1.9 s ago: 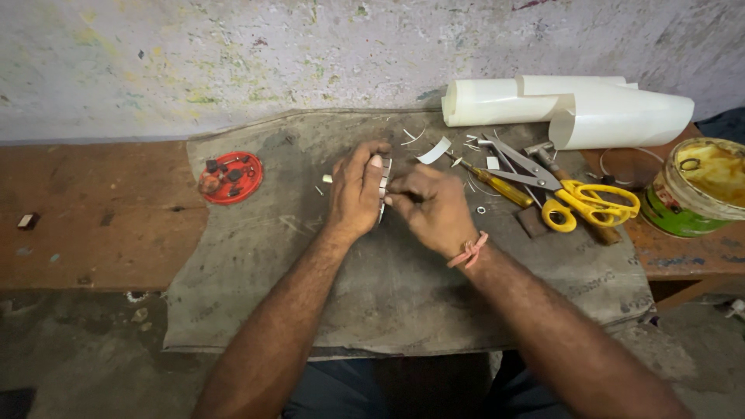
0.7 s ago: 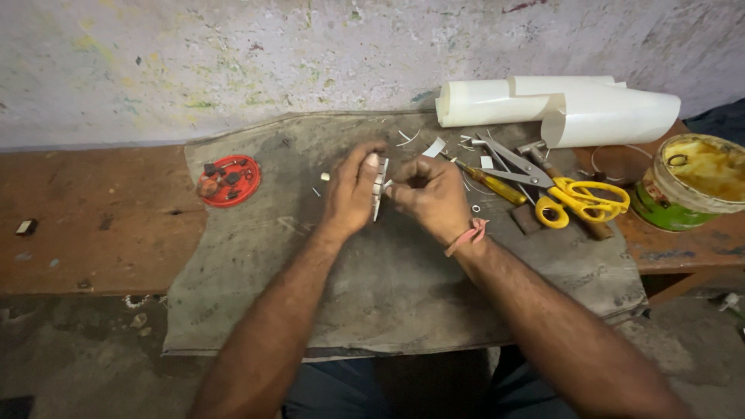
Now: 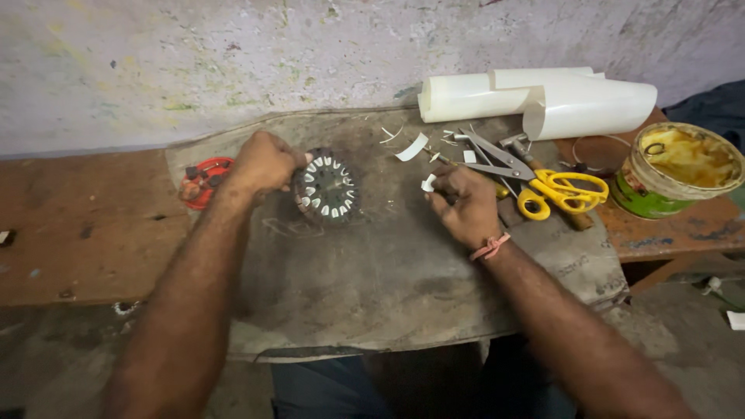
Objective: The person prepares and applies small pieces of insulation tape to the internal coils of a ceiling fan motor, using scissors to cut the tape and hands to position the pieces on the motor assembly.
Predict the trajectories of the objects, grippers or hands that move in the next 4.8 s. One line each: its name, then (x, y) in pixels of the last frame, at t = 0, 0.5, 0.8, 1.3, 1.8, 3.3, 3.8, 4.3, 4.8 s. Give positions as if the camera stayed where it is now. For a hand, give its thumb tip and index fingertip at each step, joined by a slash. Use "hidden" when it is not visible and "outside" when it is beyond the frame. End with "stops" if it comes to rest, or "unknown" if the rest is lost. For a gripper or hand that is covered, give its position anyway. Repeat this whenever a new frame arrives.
round ceiling fan motor stator: (325, 187) (379, 169) (373, 171) (359, 176) stops
small white insulation piece: (428, 183) (441, 179) (438, 180) (426, 194) (429, 207) (404, 196) (418, 200) (418, 197) (408, 186)
smaller yellow-handled scissors: (533, 178) (533, 178) (533, 178) (533, 178) (533, 178) (524, 180) (462, 193) (451, 192) (451, 192)
large yellow-handled scissors: (542, 173) (542, 173) (542, 173) (542, 173) (542, 173) (542, 173) (542, 173) (513, 175) (519, 189)
left hand: (307, 158)/(298, 166) (363, 147)/(353, 146) (359, 156)/(345, 151) (410, 188)/(406, 182) (426, 206)/(423, 206) (412, 196)/(412, 199) (421, 203)/(422, 201) (415, 197)/(415, 195) (406, 180)/(404, 186)
right hand: (428, 196)/(436, 186) (440, 190)/(447, 188) (437, 193)/(444, 190) (427, 204)/(445, 182) (438, 203)/(438, 192) (565, 202)/(562, 173) (477, 219)/(484, 219) (537, 198)/(544, 187) (536, 203)/(537, 172)

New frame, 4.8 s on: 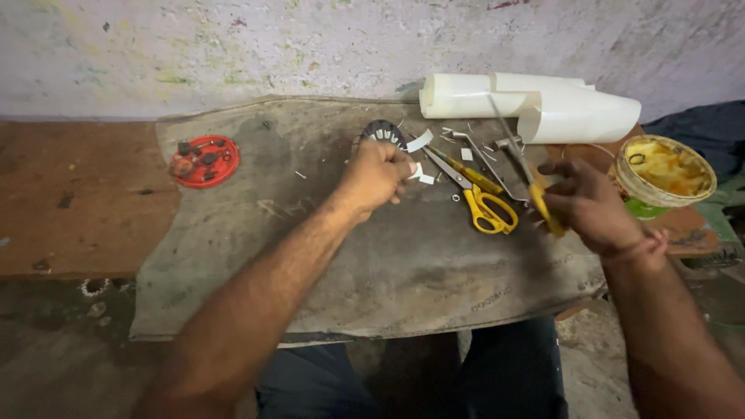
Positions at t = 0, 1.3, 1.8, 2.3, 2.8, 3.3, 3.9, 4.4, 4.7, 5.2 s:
small white insulation piece: (416, 170) (435, 84) (436, 87) (434, 97) (430, 100) (435, 102) (420, 153) (424, 184) (416, 186) (408, 199)
large yellow-handled scissors: (529, 177) (459, 167) (459, 167) (459, 168) (457, 170) (456, 173) (511, 174) (517, 182) stops
left hand: (415, 164)/(411, 170) (434, 92)/(431, 100) (435, 94)/(433, 102) (433, 96)/(430, 102) (427, 98)/(427, 104) (434, 96)/(434, 102) (413, 153)/(412, 147) (421, 186)/(419, 183) (412, 184)/(411, 186) (403, 198)/(400, 198)
right hand: (538, 193)/(538, 165) (454, 217)/(451, 172) (457, 226)/(452, 176) (463, 225)/(452, 178) (460, 224)/(452, 179) (454, 224)/(451, 180) (524, 195)/(525, 186) (446, 196)/(445, 184) (422, 186)/(424, 185) (416, 198)/(419, 199)

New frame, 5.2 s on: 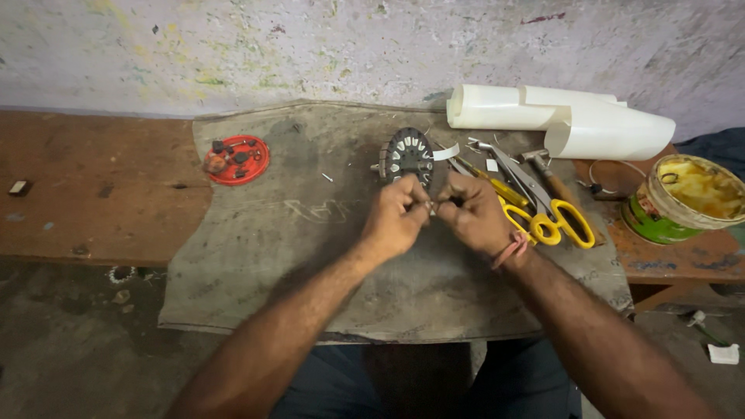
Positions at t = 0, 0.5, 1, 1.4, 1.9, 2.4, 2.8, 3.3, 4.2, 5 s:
round ceiling fan motor stator: (407, 158) (407, 158) (407, 158) (394, 160) (427, 138) (423, 132) (423, 133) (422, 134) stops
small white insulation piece: (432, 207) (404, 145) (401, 153) (405, 172) (452, 139) (439, 142) (439, 147) (439, 148) hidden hidden
left hand: (427, 205)/(424, 206) (398, 151)/(394, 148) (391, 153)/(387, 136) (408, 208)/(396, 120) (445, 184)/(439, 102) (442, 183)/(436, 101) (442, 184)/(438, 102) (444, 185)/(438, 103) (444, 188)/(440, 107) (442, 190)/(442, 109)
right hand: (440, 206)/(443, 207) (408, 172)/(406, 148) (410, 165)/(408, 151) (413, 182)/(412, 167) (453, 151)/(456, 137) (444, 154)/(448, 141) (443, 154)/(449, 147) (442, 154)/(447, 149) (441, 159)/(445, 154) (441, 165)/(444, 156)

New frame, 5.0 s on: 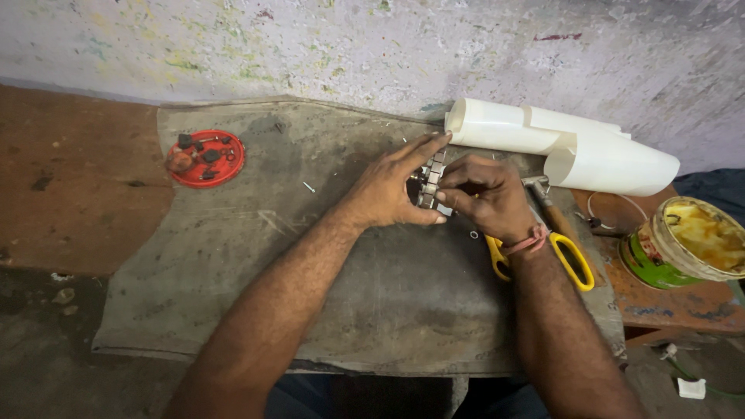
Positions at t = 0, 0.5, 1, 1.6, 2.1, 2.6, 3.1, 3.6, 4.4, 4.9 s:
round ceiling fan motor stator: (431, 179) (430, 179) (431, 181) (431, 178) (430, 178) (427, 178) (424, 179) (418, 170) stops
left hand: (437, 224)/(445, 133) (439, 223)/(444, 134) (439, 222)/(446, 134) (435, 219)/(444, 132) (434, 218)/(445, 132) (433, 219)/(443, 131) (435, 219)/(442, 130) (428, 213)/(429, 118) stops
right hand: (439, 198)/(443, 188) (441, 194)/(443, 187) (444, 186)/(446, 180) (436, 194)/(443, 184) (442, 193)/(448, 185) (443, 194)/(442, 184) (445, 193)/(442, 181) (433, 183)/(434, 176) (432, 175)/(427, 167) (432, 178)/(423, 170)

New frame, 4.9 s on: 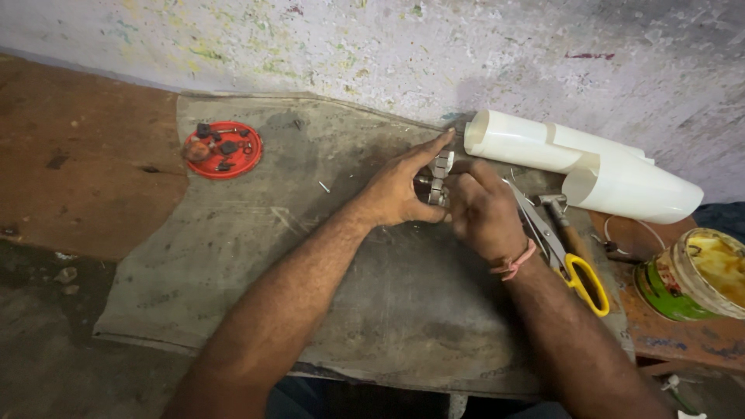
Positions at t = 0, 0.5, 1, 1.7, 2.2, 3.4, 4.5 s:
round ceiling fan motor stator: (439, 178) (440, 179) (441, 179) (442, 180) (445, 182) (466, 187) (467, 187)
left hand: (445, 223)/(450, 130) (446, 223)/(452, 130) (449, 225)/(452, 130) (451, 226)/(454, 132) (451, 227)/(458, 133) (467, 215)/(460, 176) (467, 222)/(461, 185)
right hand: (455, 190)/(447, 181) (455, 191)/(452, 180) (459, 187)/(464, 177) (452, 190)/(454, 183) (450, 192)/(455, 184) (469, 198)/(478, 161) (475, 189)/(480, 161)

